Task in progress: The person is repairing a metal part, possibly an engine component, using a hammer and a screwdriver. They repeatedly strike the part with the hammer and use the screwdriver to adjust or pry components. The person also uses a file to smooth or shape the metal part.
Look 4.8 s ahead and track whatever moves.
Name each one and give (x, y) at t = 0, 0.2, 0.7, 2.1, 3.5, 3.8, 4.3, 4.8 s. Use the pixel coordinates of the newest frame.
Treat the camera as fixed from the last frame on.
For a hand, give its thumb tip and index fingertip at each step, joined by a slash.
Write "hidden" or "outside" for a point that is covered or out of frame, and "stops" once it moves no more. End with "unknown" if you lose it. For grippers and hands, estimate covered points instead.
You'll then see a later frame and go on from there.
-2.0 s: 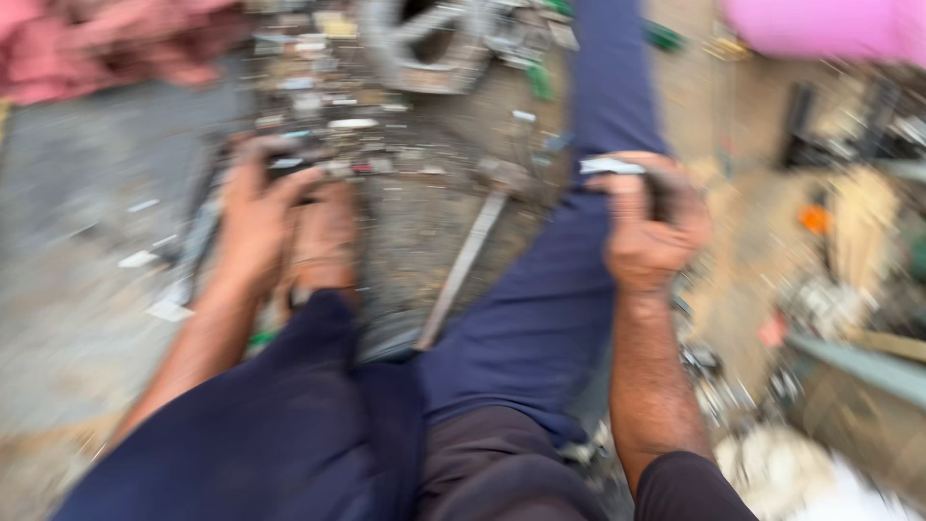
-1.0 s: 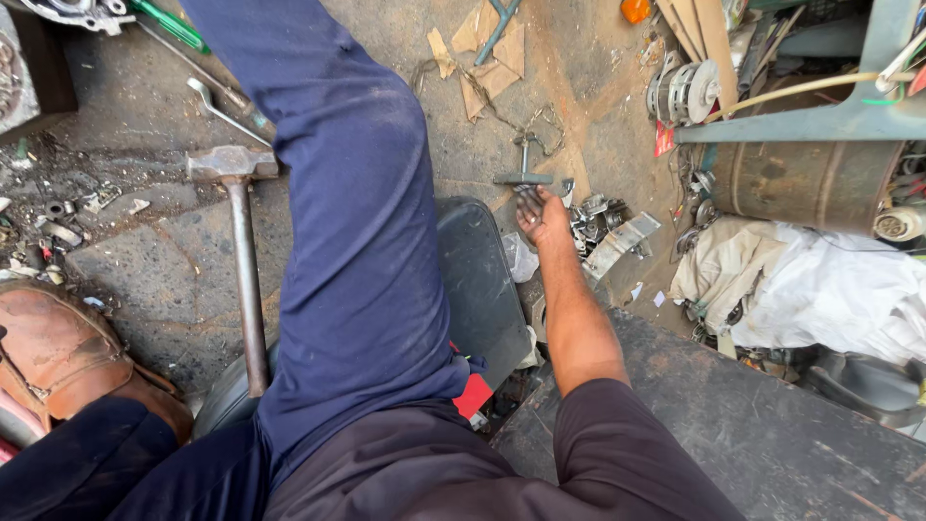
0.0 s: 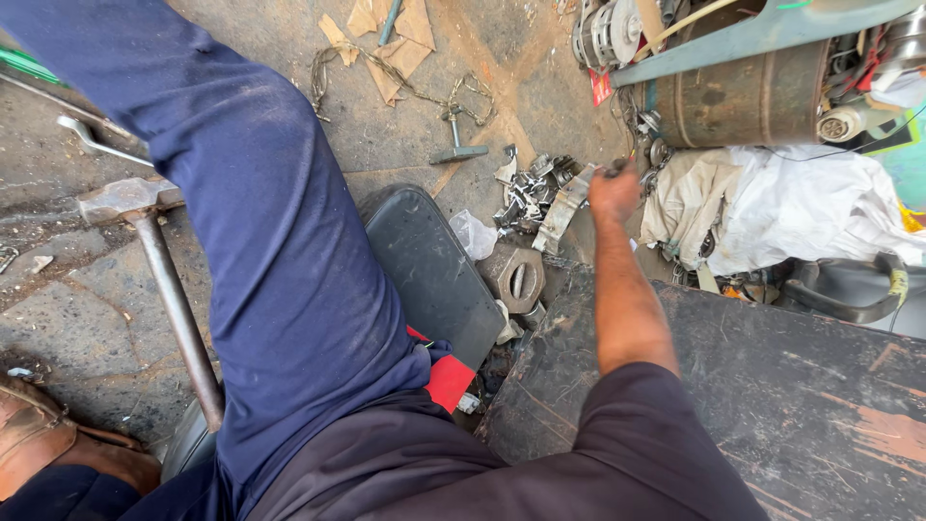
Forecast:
left hand: (27, 340)/outside (31, 320)/(1, 290) outside outside (7, 387)/outside (1, 386)/outside outside outside
right hand: (599, 169)/(616, 166) (614, 98)/(631, 94) outside outside outside outside outside outside

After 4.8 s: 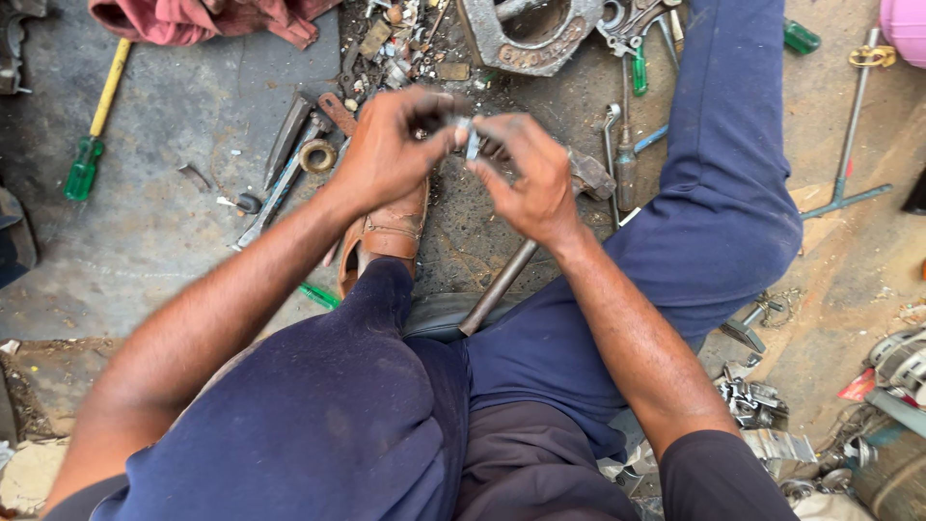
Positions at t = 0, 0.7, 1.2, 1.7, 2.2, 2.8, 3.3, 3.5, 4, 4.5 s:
small silver metal bracket: (470, 139) (486, 42) (496, 60) (502, 61) stops
red cloth rag: (210, 17) (210, 17) (210, 17) (210, 17) (210, 17) (210, 17) (313, 70) (245, 66) (207, 72) (231, 97)
left hand: (462, 135)/(464, 104) (449, 90)/(444, 49) (491, 83)/(489, 50) (492, 82)/(491, 41) (488, 84)/(492, 42) (285, 102)/(240, 58) (312, 31)/outside (334, 123)/(302, 48) (231, 124)/(162, 46) (223, 127)/(196, 87)
right hand: (469, 162)/(476, 124) (474, 61)/(500, 52) (506, 76)/(513, 39) (510, 77)/(520, 46) (505, 84)/(516, 46) (515, 75)/(532, 37) (397, 58)/(396, 8) (307, 49)/outside (311, 142)/(270, 95) (251, 222)/(228, 102)

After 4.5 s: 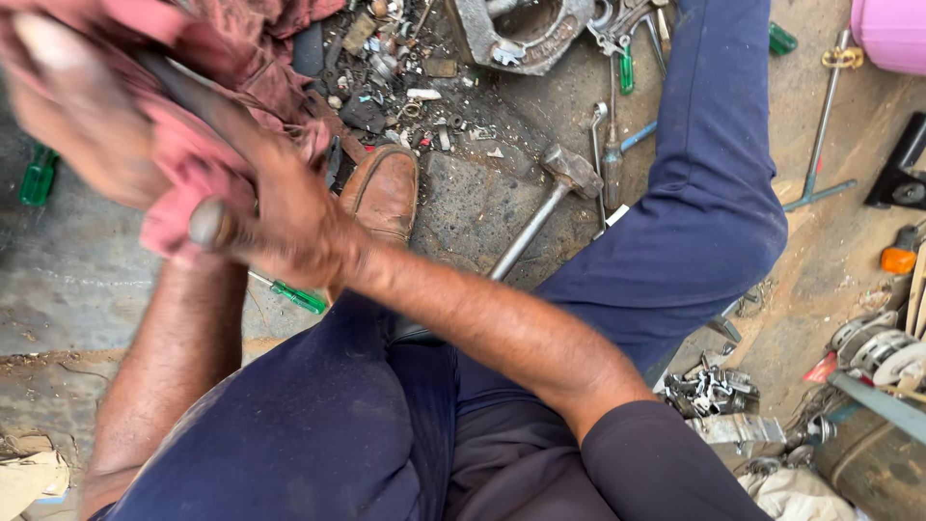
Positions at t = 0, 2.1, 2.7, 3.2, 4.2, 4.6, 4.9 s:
long flat steel chisel: (253, 171) (253, 171) (274, 164) (263, 191) (485, 15) stops
red cloth rag: (188, 101) hidden (68, 32) stops
right hand: (213, 244)/(185, 105) (374, 167)/(375, 144) (342, 184)/(321, 161) (439, 170)/(440, 144) (494, 78)/(517, 38) (489, 71)/(503, 46) (490, 71)/(502, 48)

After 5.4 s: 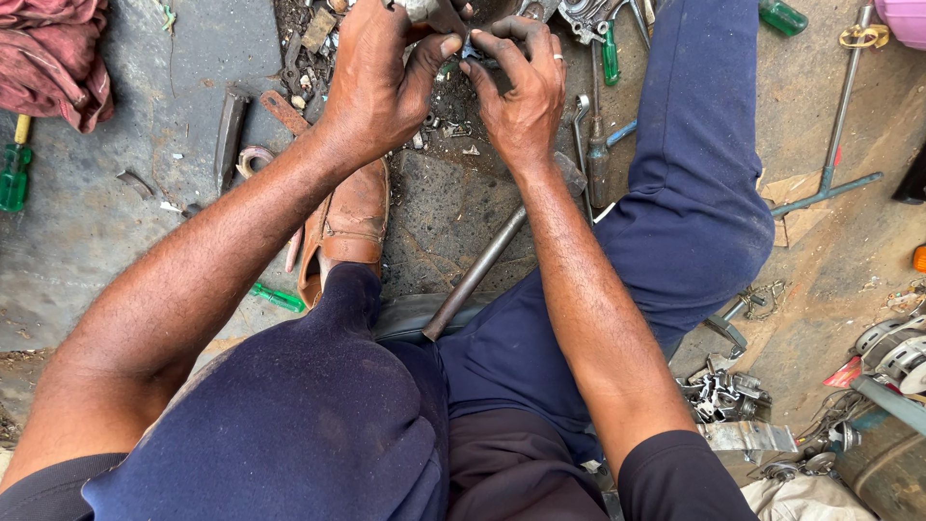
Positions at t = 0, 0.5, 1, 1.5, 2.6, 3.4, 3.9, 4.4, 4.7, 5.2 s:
steel sledge hammer: (506, 232) (506, 232) (506, 232) (506, 232) (507, 211) (625, 311) (631, 260) (425, 180) (375, 195) (375, 195)
long flat steel chisel: (435, 14) (438, 12) (486, 29) (465, 14) (467, 5) (531, 77) (500, 189) (288, 162) (246, 141) (205, 157)
left hand: (460, 31)/(453, 6) (457, 33)/(445, 10) (504, 53)/(506, 25) (480, 18)/outside (523, 12)/(482, 37) (564, 82)/(520, 89) (512, 177)/(495, 173) (340, 134)/(311, 166) (314, 107)/(289, 146) (283, 109)/(259, 149)
right hand: (461, 66)/(475, 36) (461, 60)/(477, 32) (478, 65)/(489, 46) (458, 59)/(475, 33) (489, 207)/(485, 212) (605, 324)/(617, 296) (618, 282)/(628, 258) (450, 193)/(463, 205) (394, 97)/(401, 46) (356, 54)/(369, 36)

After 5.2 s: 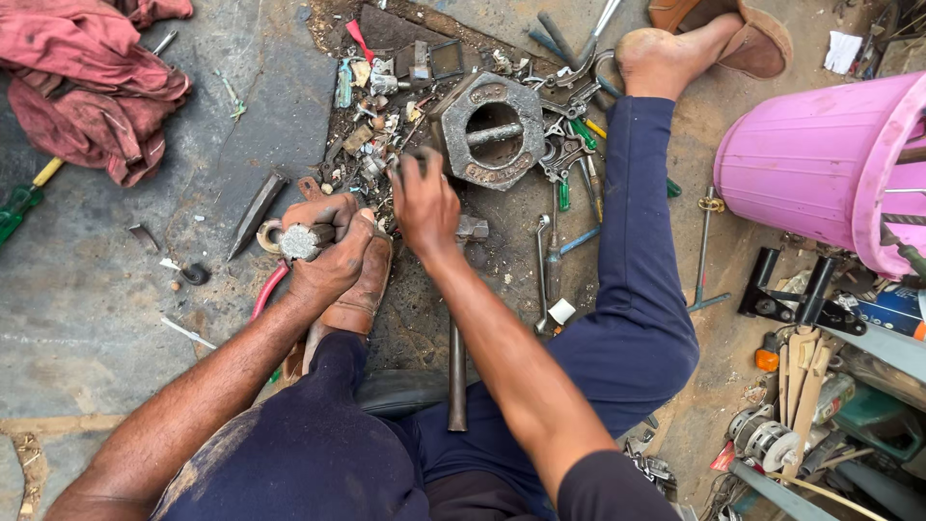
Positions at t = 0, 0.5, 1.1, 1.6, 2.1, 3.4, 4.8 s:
long flat steel chisel: (302, 240) (369, 202) (382, 189) (382, 179) (381, 180) (486, 117) (490, 123)
left hand: (365, 211)/(338, 239) (420, 186)/(384, 207) (434, 179)/(402, 203) (436, 175)/(401, 195) (434, 177)/(402, 197) (518, 154)/(490, 150) (518, 157)/(513, 137)
right hand: (393, 172)/(406, 161) (461, 190)/(486, 176) (461, 191)/(479, 168) (472, 188)/(483, 166) (470, 188)/(491, 180) (463, 189)/(479, 169) (465, 186)/(481, 175)

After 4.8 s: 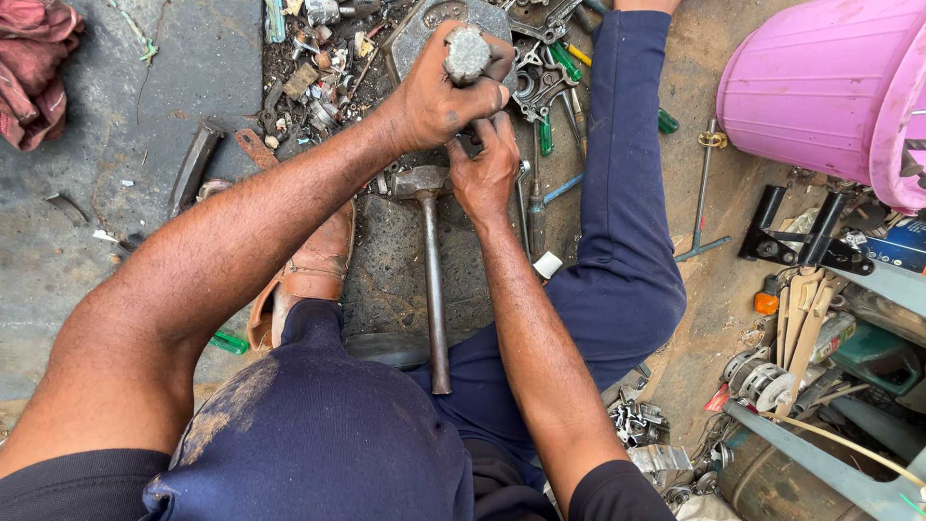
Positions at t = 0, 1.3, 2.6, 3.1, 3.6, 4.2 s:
steel sledge hammer: (430, 242) (438, 254) (655, 268) (603, 250) (713, 326) outside
long flat steel chisel: (464, 56) (522, 79) (534, 129) (523, 137) (525, 112) (530, 132)
left hand: (500, 96)/(494, 73) (550, 109)/(528, 94) (538, 148)/(526, 138) (533, 156)/(538, 145) (536, 162)/(511, 143) (531, 149)/(520, 142)
right hand: (445, 136)/(463, 122) (434, 251)/(427, 268) (623, 308)/(621, 323) (579, 295)/(587, 305) (660, 309)/(616, 283) (776, 423)/(760, 388)

